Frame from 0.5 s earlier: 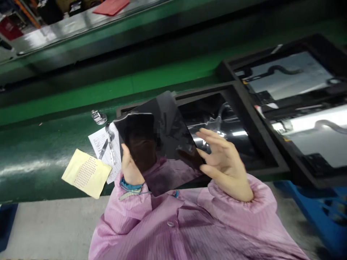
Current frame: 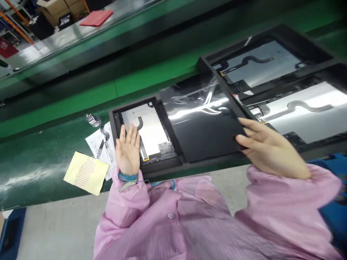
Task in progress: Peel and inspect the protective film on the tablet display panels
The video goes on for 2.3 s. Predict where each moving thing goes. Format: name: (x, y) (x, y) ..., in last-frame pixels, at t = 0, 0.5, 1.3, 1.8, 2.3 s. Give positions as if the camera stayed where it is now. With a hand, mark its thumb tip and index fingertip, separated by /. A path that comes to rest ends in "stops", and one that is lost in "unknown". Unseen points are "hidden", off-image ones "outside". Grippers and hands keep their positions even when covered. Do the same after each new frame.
tablet display panel: (201, 118) (199, 121) (184, 127) stops
tablet display panel: (147, 132) (147, 132) (147, 132) (153, 130) (157, 147)
left hand: (116, 138)/(124, 125) (113, 144)/(115, 131) (121, 144)/(120, 132) (117, 145)/(116, 132) (124, 131)/(126, 118)
right hand: (232, 138)/(231, 120) (230, 136)/(234, 121) (164, 138)/(173, 124) (154, 132)/(165, 122) (170, 130)/(184, 137)

